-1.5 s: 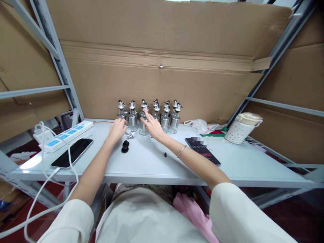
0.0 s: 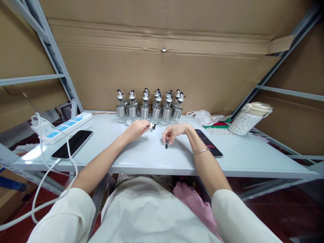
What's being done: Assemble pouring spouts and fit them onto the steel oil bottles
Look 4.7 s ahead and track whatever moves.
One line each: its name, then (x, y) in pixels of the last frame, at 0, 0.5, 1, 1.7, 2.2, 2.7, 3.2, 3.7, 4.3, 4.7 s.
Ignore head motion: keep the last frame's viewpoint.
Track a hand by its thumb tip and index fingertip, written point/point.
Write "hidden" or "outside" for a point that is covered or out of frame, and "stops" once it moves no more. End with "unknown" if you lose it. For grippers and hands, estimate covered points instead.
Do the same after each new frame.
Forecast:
silver pouring spout: (151, 127) (150, 126) (151, 124) (151, 124) (151, 124) (152, 122) (151, 118) (152, 119) (152, 120) (151, 122)
black round stopper: (126, 135) (126, 135) (126, 135) (126, 135) (126, 135) (127, 134) (146, 120) stops
small black spout cap: (167, 144) (164, 141) (154, 124) hidden hidden (155, 118) hidden hidden hidden hidden
left hand: (148, 127)/(148, 128) (145, 127)/(147, 128) (146, 127)/(148, 128) (147, 126)/(148, 127) (127, 117)/(128, 118) (131, 132)/(127, 133) (146, 120)/(144, 120) (145, 121)/(146, 118) (144, 122)/(144, 120) (145, 123)/(143, 122)
right hand: (171, 147)/(166, 143) (165, 143)/(162, 141) (152, 121)/(152, 122) (152, 118)/(152, 122) (152, 117)/(150, 122) (153, 114)/(152, 120) (155, 114)/(153, 117) (155, 117)/(154, 117) (153, 118)/(153, 118) (152, 120)/(152, 121)

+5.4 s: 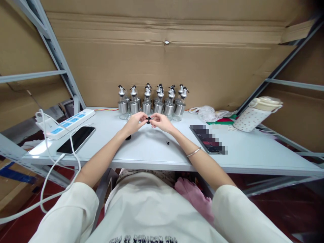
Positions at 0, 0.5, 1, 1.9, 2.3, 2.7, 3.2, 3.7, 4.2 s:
black round stopper: (149, 119) (148, 118) (149, 121) hidden hidden hidden (145, 129) stops
black spout lever: hidden hidden hidden hidden (157, 123) (159, 125) (152, 117) (149, 119) (149, 119)
right hand: (148, 123)/(151, 120) (149, 122)/(150, 119) (151, 126)/(151, 120) (152, 122)/(151, 119) (160, 124)/(155, 124) (163, 127)/(160, 126) (154, 118)/(154, 118) (152, 121)/(151, 121) (151, 121)/(152, 121)

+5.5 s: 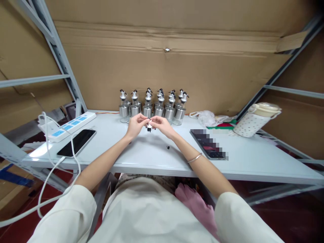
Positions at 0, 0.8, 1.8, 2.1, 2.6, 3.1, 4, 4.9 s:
silver pouring spout: (149, 125) (166, 114) (172, 101) (162, 107) (162, 113) (159, 117) (137, 92) (137, 92)
black round stopper: (149, 130) (162, 119) (166, 109) (159, 115) (159, 119) hidden hidden hidden
steel and glass oil bottle: (130, 107) (139, 105) (155, 135) (155, 135) (155, 135) (155, 137) (137, 108) (139, 106)
left hand: (150, 121)/(146, 121) (141, 95)/(139, 92) (158, 119)/(152, 109) (160, 125)/(152, 109) (160, 127)/(158, 115) (158, 126)/(154, 122) (137, 99)/(135, 97) (132, 123)/(133, 124)
right hand: (149, 123)/(150, 122) (164, 110)/(161, 113) (171, 98)/(171, 95) (160, 105)/(161, 101) (161, 109)/(159, 107) (159, 116)/(154, 110) (175, 106)/(173, 105) (166, 112)/(164, 114)

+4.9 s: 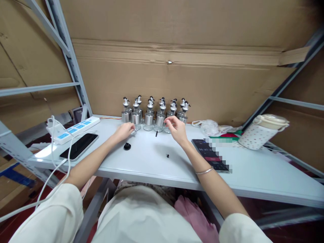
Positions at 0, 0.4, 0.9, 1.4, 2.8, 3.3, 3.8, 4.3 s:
silver pouring spout: (133, 131) (152, 135) (153, 136) (155, 138) (154, 137) (154, 136) (154, 136) (156, 133)
small black spout cap: (168, 156) (168, 156) (168, 156) (168, 156) (158, 134) (157, 134) (157, 133) (159, 130)
left hand: (133, 129)/(134, 130) (148, 136)/(150, 137) (149, 135)/(150, 132) (153, 141)/(155, 136) (150, 139)/(154, 139) (150, 138)/(154, 139) (148, 138)/(150, 132) (129, 144)/(128, 144)
right hand: (167, 121)/(165, 122) (154, 132)/(153, 131) (155, 135)/(155, 135) (158, 136)/(158, 134) (160, 134)/(160, 134) (158, 133)/(154, 134) (158, 132)/(156, 134) (159, 129)/(159, 130)

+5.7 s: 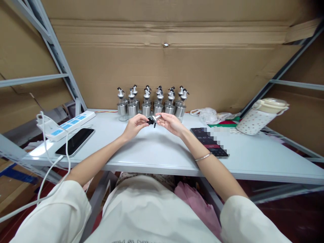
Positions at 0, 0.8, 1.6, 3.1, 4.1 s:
silver pouring spout: (156, 118) (155, 120) (154, 124) (149, 130) (145, 119)
black round stopper: (151, 121) (150, 122) (150, 125) (148, 127) (147, 123)
left hand: (149, 125)/(148, 122) (149, 126)/(146, 123) (149, 125)/(149, 124) (147, 130)/(140, 132) (148, 126)/(150, 121)
right hand: (160, 114)/(157, 115) (157, 117)/(155, 117) (155, 123)/(154, 124) (149, 131)/(149, 128) (154, 130)/(153, 128)

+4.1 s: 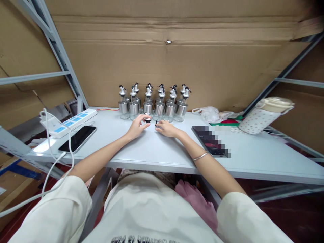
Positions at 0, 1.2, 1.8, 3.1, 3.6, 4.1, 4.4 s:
silver pouring spout: (147, 117) (151, 125) (151, 125) (150, 124) (150, 123) (149, 127) (149, 126)
black round stopper: (148, 122) (147, 127) (148, 128) (147, 126) (147, 127) (147, 130) (147, 130)
black spout lever: (156, 123) (157, 117) (153, 120) (152, 119) (152, 118) (151, 122) (150, 121)
left hand: (149, 124)/(151, 119) (151, 130)/(149, 113) (151, 130)/(153, 118) (151, 129)/(151, 117) (150, 129)/(152, 117) (148, 133)/(151, 123) (148, 132)/(149, 122)
right hand: (156, 129)/(155, 126) (157, 118)/(160, 119) (153, 122)/(157, 122) (153, 121)/(154, 120) (153, 122)/(153, 120) (153, 126)/(153, 124) (152, 125)/(153, 123)

